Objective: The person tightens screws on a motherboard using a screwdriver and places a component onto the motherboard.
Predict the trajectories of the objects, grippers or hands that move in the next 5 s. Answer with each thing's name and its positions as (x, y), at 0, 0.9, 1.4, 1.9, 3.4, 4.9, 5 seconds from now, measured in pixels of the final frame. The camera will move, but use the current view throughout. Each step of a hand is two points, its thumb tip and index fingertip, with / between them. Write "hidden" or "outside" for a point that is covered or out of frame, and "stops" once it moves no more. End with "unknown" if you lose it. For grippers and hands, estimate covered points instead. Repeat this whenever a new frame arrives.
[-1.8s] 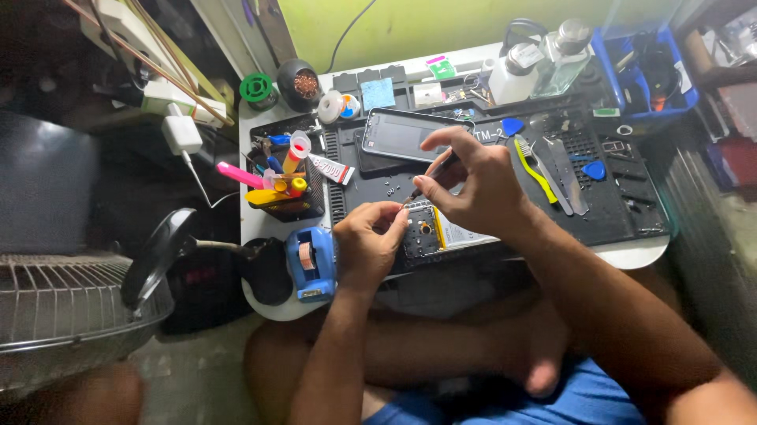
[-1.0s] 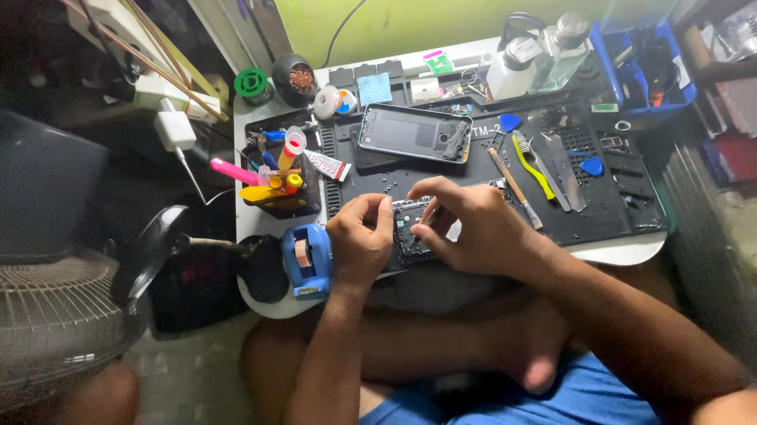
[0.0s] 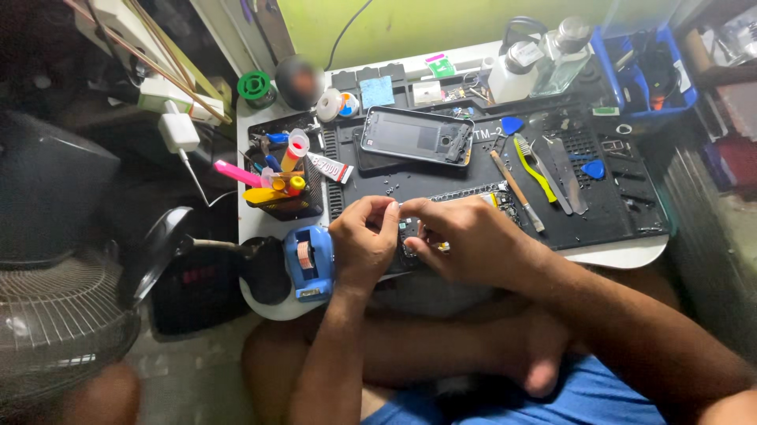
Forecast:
black precision screwdriver: (425, 231) (454, 213) (454, 212) (454, 212) hidden hidden hidden
right hand: (417, 242)/(397, 211) (437, 223)/(439, 189) (438, 226)/(437, 192) (438, 224)/(438, 191) (414, 256)/(405, 237) (406, 250)/(406, 242) (411, 259)/(403, 241)

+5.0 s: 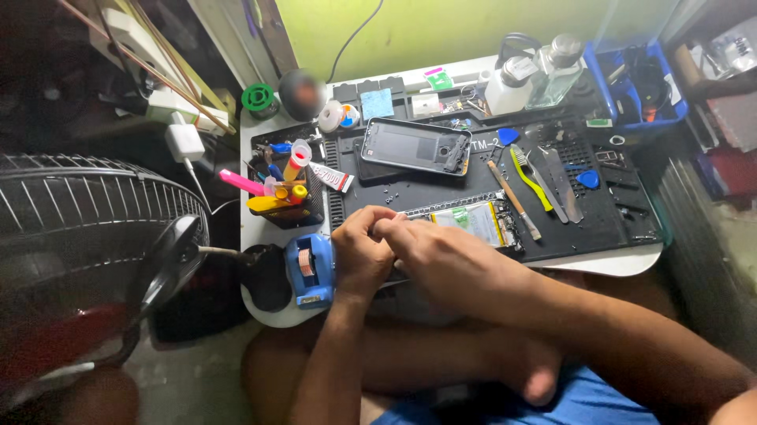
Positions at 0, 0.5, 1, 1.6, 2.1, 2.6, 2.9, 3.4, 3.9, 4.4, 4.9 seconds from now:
black precision screwdriver: hidden hidden (458, 191) (451, 198) (456, 198) (457, 197) (454, 201) (455, 201) (452, 207) (424, 209) (423, 207)
left hand: (404, 224)/(398, 224) (404, 222)/(399, 224) (406, 223)/(401, 226) (412, 226)/(407, 228) (412, 230)/(408, 232) (414, 231)/(410, 231) (415, 231)/(411, 232) (415, 230)/(411, 232) (394, 222)/(392, 207) (390, 225)/(392, 214) (390, 226)/(393, 216)
right hand: (410, 267)/(402, 250) (404, 264)/(405, 256) (443, 182)/(456, 149) (441, 191)/(454, 160) (441, 193)/(454, 164) (446, 189)/(459, 162) (440, 194)/(454, 168) (440, 196)/(454, 168) (433, 210)/(439, 173) (412, 217)/(399, 182) (410, 215)/(395, 179)

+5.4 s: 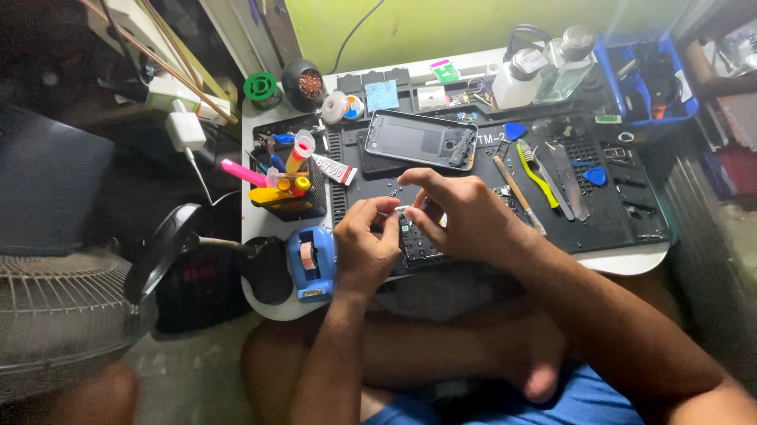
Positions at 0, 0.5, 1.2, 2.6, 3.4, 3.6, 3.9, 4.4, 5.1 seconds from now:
black precision screwdriver: (425, 203) hidden hidden (437, 166) (445, 177) (444, 180) (444, 183) (464, 197) (435, 203)
right hand: (412, 210)/(396, 179) (394, 226)/(395, 206) (404, 213)/(412, 206) (429, 157)/(437, 135) (434, 166)/(446, 145) (427, 171)/(441, 145) (423, 182)/(435, 151) (442, 201)/(446, 170) (413, 211)/(414, 181)

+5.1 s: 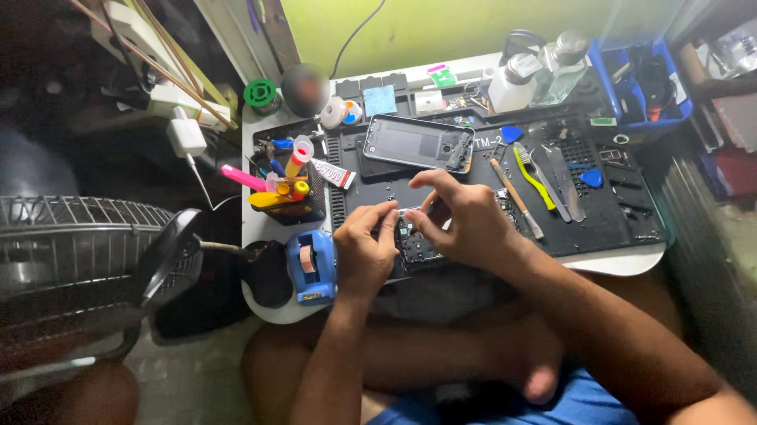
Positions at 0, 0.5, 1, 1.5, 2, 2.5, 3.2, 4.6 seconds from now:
black precision screwdriver: (432, 207) (430, 218) (448, 214) (447, 214) (447, 214) hidden hidden hidden
left hand: (396, 219)/(395, 211) (397, 216)/(396, 210) (399, 218)/(399, 213) (398, 219)/(399, 213) (400, 220)/(400, 213) (396, 218)/(395, 212) (397, 219)/(394, 230) (392, 219)/(395, 211)
right hand: (410, 214)/(411, 185) (415, 227)/(403, 198) (430, 219)/(437, 188) (430, 220)/(435, 189) (430, 218)/(437, 188) (406, 233)/(397, 213) (406, 241)/(398, 225) (400, 233)/(402, 227)

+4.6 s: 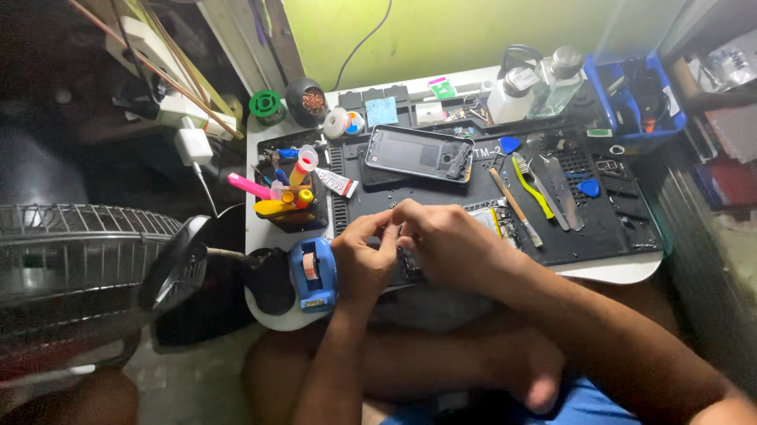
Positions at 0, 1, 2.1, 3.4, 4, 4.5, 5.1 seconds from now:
black precision screwdriver: hidden (467, 206) (461, 213) (439, 217) (428, 223) (432, 221) hidden
left hand: (393, 227)/(396, 219) (413, 235)/(409, 230) (422, 241)/(421, 233) (405, 235)/(409, 218) stops
right hand: (402, 241)/(403, 234) (450, 201)/(462, 177) (448, 205)/(457, 181) (425, 227)/(416, 192) (420, 235)/(401, 200) (427, 233)/(410, 201) (417, 235)/(408, 213)

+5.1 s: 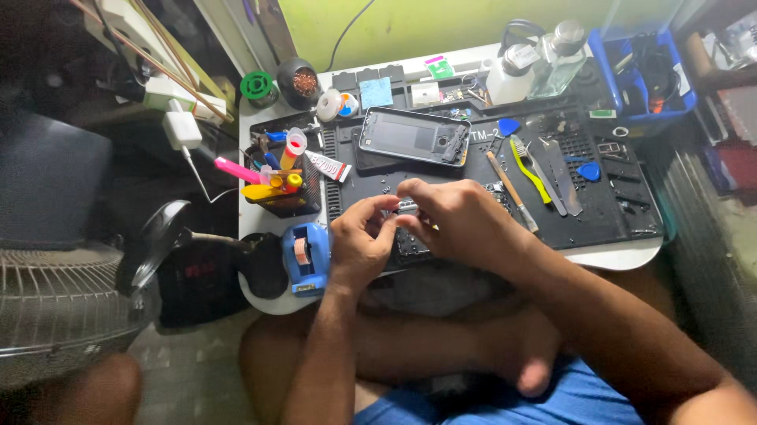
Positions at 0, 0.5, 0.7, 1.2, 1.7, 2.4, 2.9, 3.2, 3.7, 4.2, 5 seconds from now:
black precision screwdriver: hidden hidden hidden hidden hidden hidden (427, 160) (419, 160) (432, 172) stops
left hand: (395, 219)/(398, 204) (400, 220)/(397, 204) (402, 222)/(398, 204) (399, 220)/(398, 208) (396, 221)/(398, 211) (376, 205)/(368, 184) (382, 208)/(374, 186) (384, 208)/(377, 187) (399, 211)/(391, 195) (393, 212)/(392, 207) (394, 213)/(396, 209)
right hand: (405, 218)/(396, 196) (403, 224)/(408, 217) (414, 230)/(400, 215) (411, 232)/(402, 213) (412, 235)/(406, 218) (414, 222)/(402, 201) (410, 163)/(420, 136) (403, 159)/(412, 133) (416, 159)/(430, 138) (421, 162)/(434, 141) (418, 167)/(430, 137)

